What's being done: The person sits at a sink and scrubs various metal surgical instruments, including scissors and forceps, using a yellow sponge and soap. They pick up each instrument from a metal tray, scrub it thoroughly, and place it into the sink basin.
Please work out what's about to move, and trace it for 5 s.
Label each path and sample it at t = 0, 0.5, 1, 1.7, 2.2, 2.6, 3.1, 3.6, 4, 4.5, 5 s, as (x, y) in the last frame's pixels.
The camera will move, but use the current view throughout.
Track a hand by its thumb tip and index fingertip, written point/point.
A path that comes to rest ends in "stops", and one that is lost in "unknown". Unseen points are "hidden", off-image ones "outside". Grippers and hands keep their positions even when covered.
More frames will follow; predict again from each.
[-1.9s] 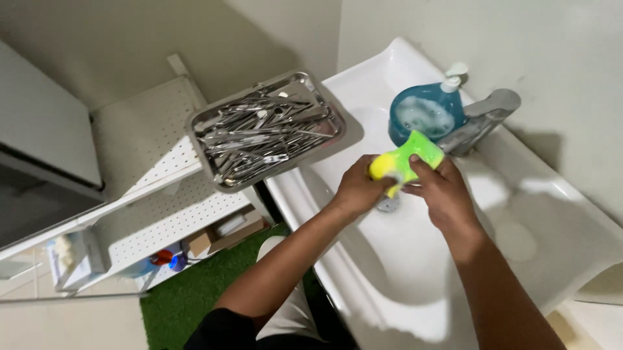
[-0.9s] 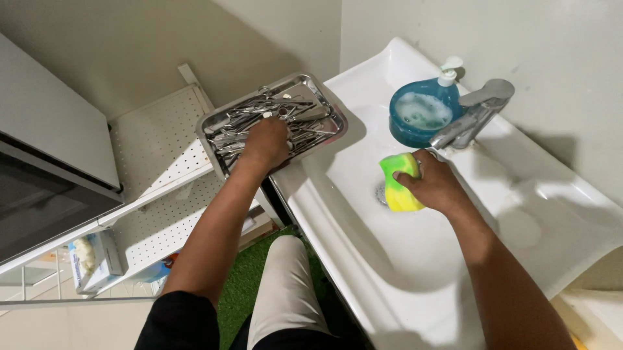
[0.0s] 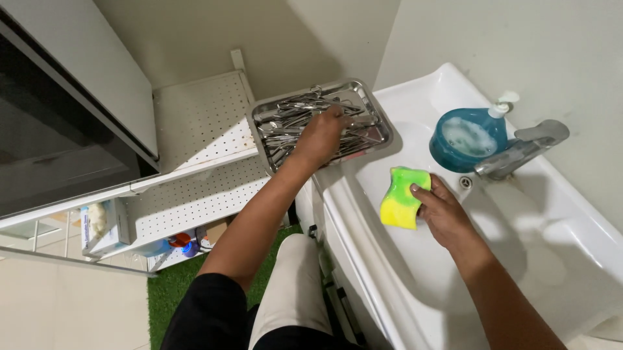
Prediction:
yellow and green sponge: (404, 197) (403, 195) (429, 178) (430, 193) (467, 178) (465, 174) (430, 207) (439, 208) (456, 206) (498, 175) (493, 176)
steel ring-handled scissors: (343, 110) (333, 100) (405, 157) (416, 166) (427, 182) (416, 178) (414, 166) (419, 173) (427, 163) (439, 180) (436, 179)
left hand: (337, 130)/(348, 126) (341, 110)/(350, 91) (408, 169)/(407, 151) (410, 180)/(425, 161) (412, 187)/(429, 180) (415, 178)/(428, 163) (402, 165)/(406, 143) (405, 167)/(415, 154) (408, 167)/(404, 159) (424, 187)/(426, 180) (415, 188)/(430, 181)
right hand: (415, 186)/(409, 178) (411, 183)/(407, 174) (449, 172)/(450, 157) (434, 208)/(427, 179) (472, 183)/(484, 161) (472, 183)/(489, 159) (438, 220)/(426, 196) (449, 221)/(431, 200) (454, 204)/(451, 186) (500, 186)/(514, 162) (488, 180)/(507, 160)

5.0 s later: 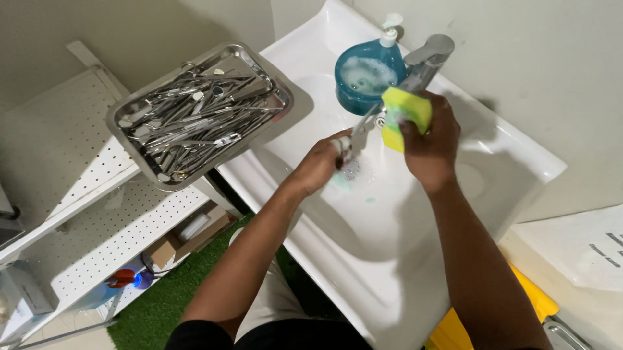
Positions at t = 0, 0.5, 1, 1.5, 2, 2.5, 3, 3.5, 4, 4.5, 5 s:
yellow and green sponge: (404, 117) (376, 141) (404, 114) (394, 121) (406, 119) (403, 120) (413, 113) (381, 132) (385, 140) (384, 144) (387, 124)
steel ring-handled scissors: (358, 131) (342, 139) (359, 145) (357, 144) (360, 144) (362, 142) (346, 170) (340, 192) stops
curved-handle steel pliers: (212, 145) (212, 145) (212, 145) (212, 145) (212, 145) (212, 145) (212, 145) (212, 145) (207, 141) (201, 138) (297, 119)
left hand: (339, 147)/(354, 135) (342, 152)/(351, 138) (341, 164)/(357, 148) (341, 167)/(363, 143) (348, 162)/(366, 145) (342, 163)/(362, 148) (327, 167)/(338, 161) (327, 179)/(325, 179) (218, 125)/(220, 124) (204, 136)/(216, 131) (293, 130)/(297, 119)
right hand: (402, 121)/(412, 95) (382, 143)/(382, 118) (408, 120)/(412, 96) (401, 122)/(407, 99) (413, 121)/(421, 97) (411, 124)/(421, 99) (418, 118)/(429, 97) (383, 136)/(391, 106) (390, 124)/(386, 111) (380, 134)/(376, 120) (409, 110)/(393, 98)

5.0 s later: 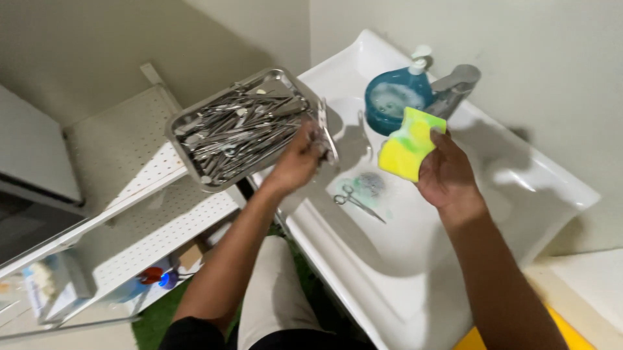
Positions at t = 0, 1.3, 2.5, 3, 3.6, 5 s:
yellow and green sponge: (411, 144) (432, 116) (399, 132) (387, 130) (385, 140) (415, 127)
curved-handle steel pliers: (326, 134) (375, 154) (370, 151) (369, 154) (370, 157) (374, 149)
left hand: (321, 145)/(325, 136) (373, 161)/(376, 150) (365, 157)/(367, 144) (367, 157)/(374, 148) (366, 161)/(373, 153) (362, 163)/(372, 143)
right hand: (432, 131)/(417, 120) (417, 149)/(426, 112) (389, 160)/(386, 129) (395, 156)/(403, 122) (397, 161)/(399, 126) (399, 160)/(402, 123)

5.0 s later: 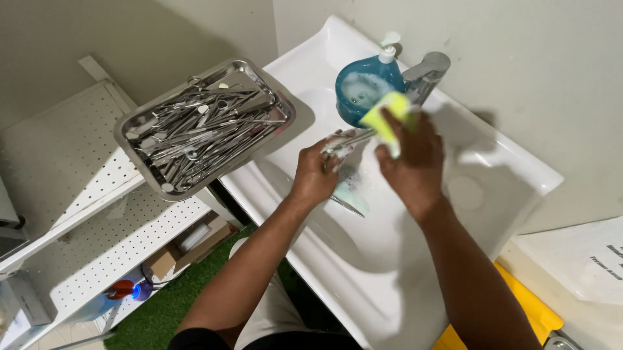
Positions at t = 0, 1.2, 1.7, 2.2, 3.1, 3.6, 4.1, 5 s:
yellow and green sponge: (388, 119) (407, 130) (387, 137) (405, 132) (370, 138) (368, 140) (356, 151) (406, 117)
curved-handle steel pliers: (348, 143) (336, 131) (341, 137) (363, 149) (363, 147) (353, 163) (352, 180) (345, 154)
left hand: (336, 158)/(346, 137) (330, 148)/(335, 138) (341, 153)/(349, 142) (352, 158)/(362, 163) (347, 152)/(352, 147) (336, 151)/(347, 141) (344, 156)/(352, 147) (339, 153)/(351, 140)
right hand: (374, 153)/(375, 115) (414, 127)/(419, 100) (394, 135)/(396, 108) (406, 135)/(416, 99) (373, 163)/(373, 129) (371, 170)/(377, 125) (366, 182)/(345, 157) (397, 143)/(407, 118)

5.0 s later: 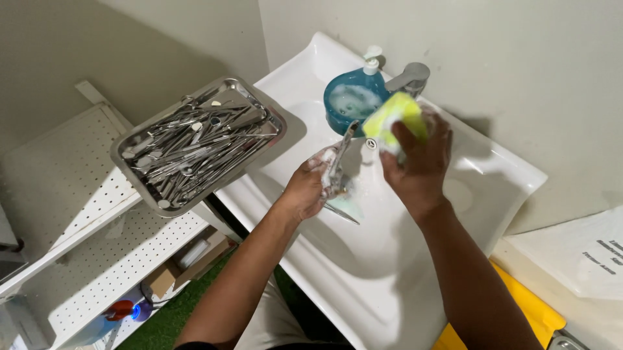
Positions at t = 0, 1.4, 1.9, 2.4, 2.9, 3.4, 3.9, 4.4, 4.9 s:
yellow and green sponge: (394, 122) (350, 176) (350, 176) (334, 164) (341, 157) (376, 130) (396, 116) (377, 127) (374, 127)
curved-handle steel pliers: (339, 160) (328, 157) (324, 156) (331, 151) (336, 173) (339, 149) (352, 163) (344, 202) (339, 203)
left hand: (333, 160)/(344, 147) (328, 155)/(338, 152) (325, 151)/(331, 150) (334, 161)/(342, 158) (339, 163)/(346, 160) (346, 178)/(350, 144) (342, 169)/(350, 149) (322, 193)/(321, 194) (325, 186)/(327, 186)
right hand: (387, 148)/(395, 124) (368, 195)/(346, 160) (374, 201)/(350, 166) (345, 191)/(326, 176) (349, 181)/(331, 173) (381, 157)/(381, 127) (397, 155)/(392, 122) (375, 148)/(383, 119) (376, 152)/(384, 119)

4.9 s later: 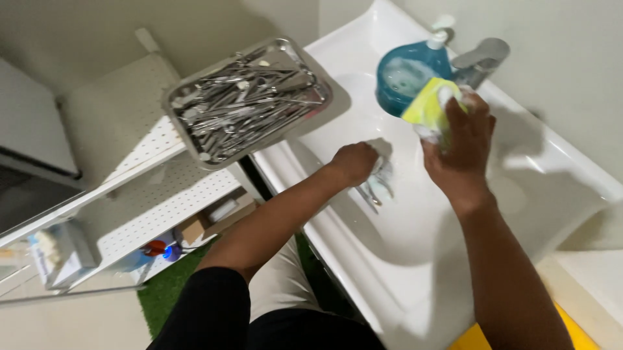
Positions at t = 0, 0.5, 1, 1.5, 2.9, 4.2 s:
yellow and green sponge: (432, 107) (431, 115) (433, 116) (445, 109) (440, 103) (379, 199)
long steel forceps: (286, 84) (297, 86) (303, 84) (368, 90) (393, 145) (392, 171)
left hand: (362, 165)/(364, 166) (289, 94)/(291, 90) (309, 94)/(302, 84) (363, 94)/(359, 60) (387, 161)/(398, 144) (356, 225)/(355, 186)
right hand: (428, 135)/(447, 98) (426, 139)/(443, 101) (426, 134)/(451, 97) (434, 130)/(464, 93) (428, 141)/(431, 109) (386, 224)/(384, 204)

